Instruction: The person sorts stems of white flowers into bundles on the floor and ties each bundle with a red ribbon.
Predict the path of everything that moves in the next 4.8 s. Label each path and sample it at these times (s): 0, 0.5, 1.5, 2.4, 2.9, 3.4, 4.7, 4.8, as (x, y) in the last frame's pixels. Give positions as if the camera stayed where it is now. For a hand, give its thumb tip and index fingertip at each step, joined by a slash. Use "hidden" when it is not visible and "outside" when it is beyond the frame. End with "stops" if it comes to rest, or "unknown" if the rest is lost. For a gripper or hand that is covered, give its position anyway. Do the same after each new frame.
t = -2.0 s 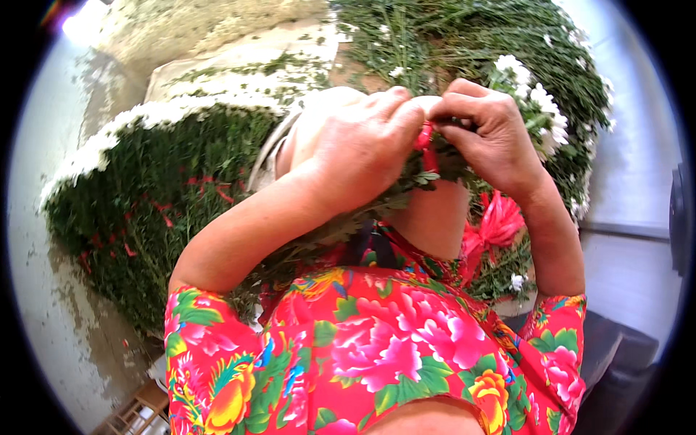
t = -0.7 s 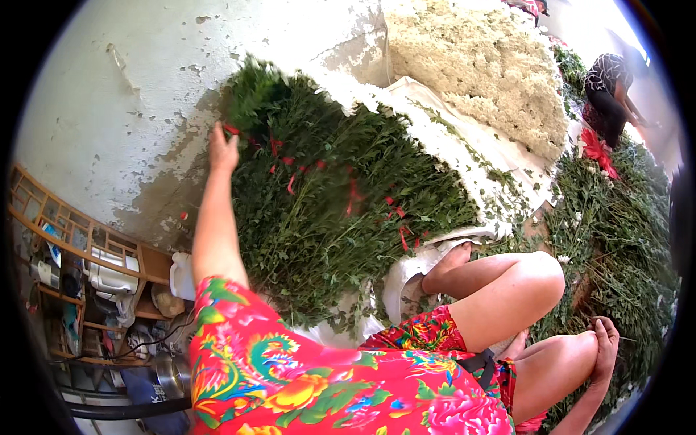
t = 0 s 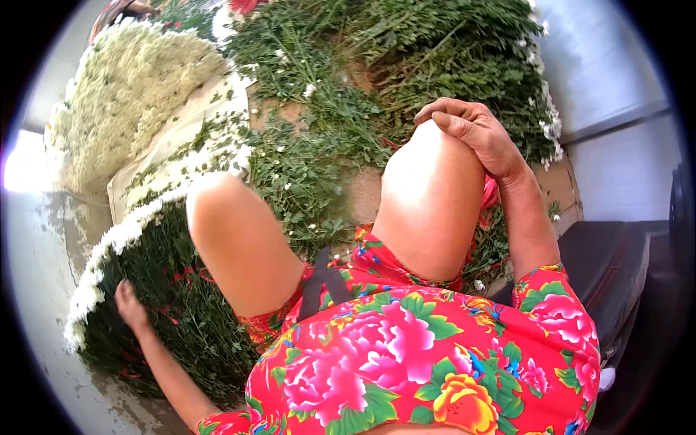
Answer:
leafy white flower stem: hidden (358, 114) (340, 95) (321, 114) (305, 111) (323, 103) (328, 46) (328, 46)
leafy white flower stem: hidden hidden (514, 191) (514, 191) (514, 191) (514, 201) (319, 47) (317, 47)
left hand: (121, 290)/(119, 286) (251, 124)/(256, 143) (291, 95)/(296, 100) (261, 103)/(266, 110) (249, 105)/(252, 112) (258, 101)/(260, 109) (325, 57)/(336, 63) (321, 55)/(330, 63)
right hand: (434, 119)/(417, 125) (438, 159)/(423, 161) (394, 140)/(393, 137) (483, 227)/(495, 227) (501, 209)/(511, 212) (507, 218)/(507, 223) (383, 157)/(380, 153) (388, 166)/(387, 159)

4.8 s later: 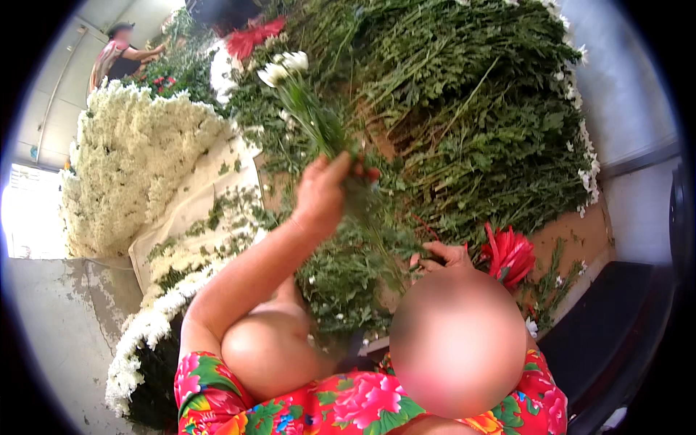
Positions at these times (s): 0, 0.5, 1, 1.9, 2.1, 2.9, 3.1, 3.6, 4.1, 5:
bunch of red ribbons: (507, 256) (507, 256) (498, 266) (519, 339) (525, 331) (545, 293) stops
leafy white flower stem: (344, 163) (239, 201) (340, 212) (340, 235) (353, 240) (390, 256) stops
leafy white flower stem: (332, 141) (238, 179) (313, 202) (306, 221) (317, 225) (355, 257) (355, 257) hidden hidden hidden
large bunch of white flower stems: hidden hidden hidden hidden hidden hidden hidden (508, 215) (506, 220) (523, 243)
left hand: (339, 149)/(352, 158) (149, 160)/(159, 157) (221, 169)/(231, 160) (208, 170)/(221, 162) (221, 172)/(234, 166) (284, 232)/(288, 243) (283, 234)/(287, 243) (447, 182)/(452, 176) (436, 169)/(440, 155) (421, 164)/(430, 152)
right hand: (426, 266)/(425, 255) (493, 270)/(501, 258) (522, 262)/(532, 252) (519, 339)/(521, 345) (524, 339)/(529, 340) (538, 230)/(544, 245) (544, 201)/(541, 222) (530, 199)/(545, 199) (490, 199)/(496, 190) (492, 233)/(500, 231)

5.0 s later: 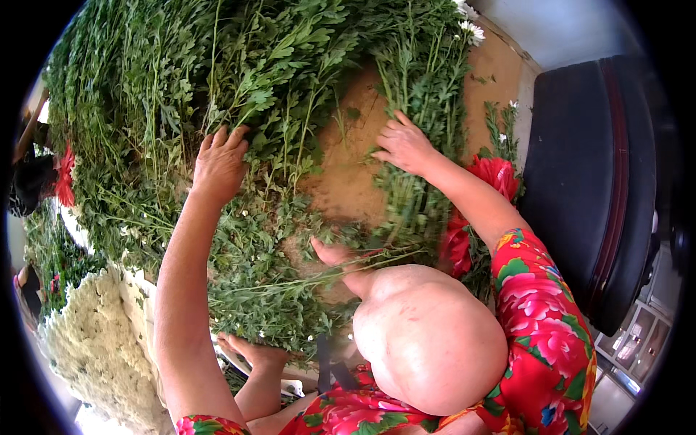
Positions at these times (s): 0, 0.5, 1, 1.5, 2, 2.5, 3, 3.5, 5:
large bunch of white flower stems: (422, 136) (448, 150) (425, 126) (412, 120) (439, 116) (540, 129) (602, 131) (254, 172) (255, 237)
left hand: (245, 165)/(244, 146) (258, 152)/(258, 146) (383, 139)/(356, 130) (411, 112)/(375, 111) (452, 140)/(422, 114) (523, 188)/(512, 144) (557, 206)/(562, 136) (393, 213)/(362, 184) (340, 236)/(328, 219)
right hand: (379, 155)/(386, 144) (439, 129)/(450, 110) (455, 104)/(462, 113) (447, 103)/(442, 113) (459, 113)/(447, 109) (548, 158)/(549, 137) (603, 179)/(599, 150) (363, 177)/(316, 134) (296, 67)/(347, 66)

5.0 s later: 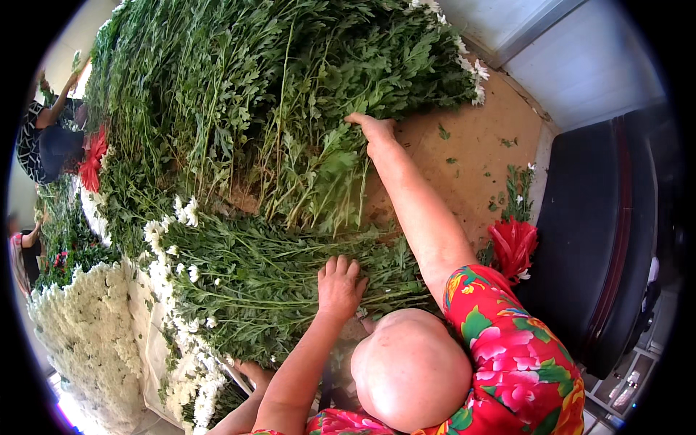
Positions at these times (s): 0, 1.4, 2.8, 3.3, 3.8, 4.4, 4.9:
bunch of white flower stems: (364, 114) (409, 147) (450, 146) (495, 169) (554, 204) (603, 252) (658, 285)
left hand: (365, 281)/(357, 264) (351, 277)/(344, 266) (386, 170)/(369, 159) (372, 225)/(360, 205) (355, 262)/(347, 234) (343, 269)/(337, 237) (325, 282)/(318, 263)
right hand: (346, 117)/(390, 121) (421, 140)/(432, 134) (448, 140)/(446, 143) (502, 169)/(500, 162) (565, 248)/(565, 211) (601, 323)/(609, 280) (632, 361)/(649, 319)

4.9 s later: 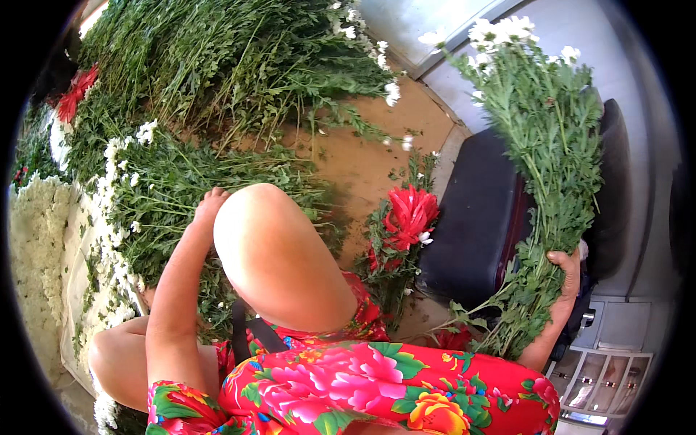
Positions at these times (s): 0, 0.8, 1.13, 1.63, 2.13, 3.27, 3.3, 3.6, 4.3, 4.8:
bunch of white flower stems: (552, 174) (270, 63) (168, 179) (227, 175) stops
small handful of white flower stems: hidden hidden hidden hidden (344, 57) (333, 30) (335, 30) (369, 65) (505, 29) outside
left hand: (236, 210)/(233, 196) (201, 181)/(218, 126) (174, 194)/(183, 196) (210, 168)/(206, 163) (227, 190)/(216, 170) unknown
right hand: (558, 255)/(563, 221) (348, 152)/(341, 87) (239, 196)/(215, 155) (315, 126)/(319, 130) (346, 59)/(347, 69) (343, 9)/(339, 17) (345, 12)/(338, 19) (398, 53)/(379, 61) outside unknown

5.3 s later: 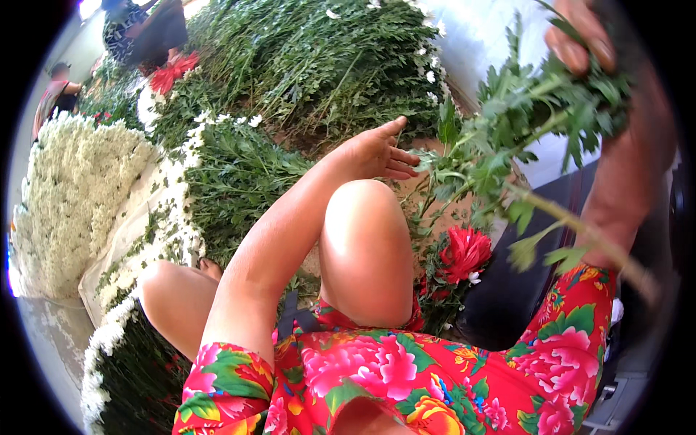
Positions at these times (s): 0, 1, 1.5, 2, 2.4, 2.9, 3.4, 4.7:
small handful of white flower stems: (533, 109) (462, 2) (253, 134) (230, 161) stops
few white flower stems: hidden hidden hidden (242, 184) (238, 195) (235, 187) (232, 197) (222, 199)
left hand: (394, 116)/(387, 147) (395, 33)/(389, 25) (264, 150)/(260, 146) (240, 193)/(246, 190) (233, 183)/(241, 178) (210, 187)/(219, 173) (216, 188)/(223, 179) (209, 190)/(217, 177)
right hand: outside/(540, 8) outside (227, 146)/(235, 92) (278, 175)/(281, 165) (263, 192)/(264, 185) (272, 180)/(268, 174) (278, 158)/(279, 151) (269, 152)/(268, 145)

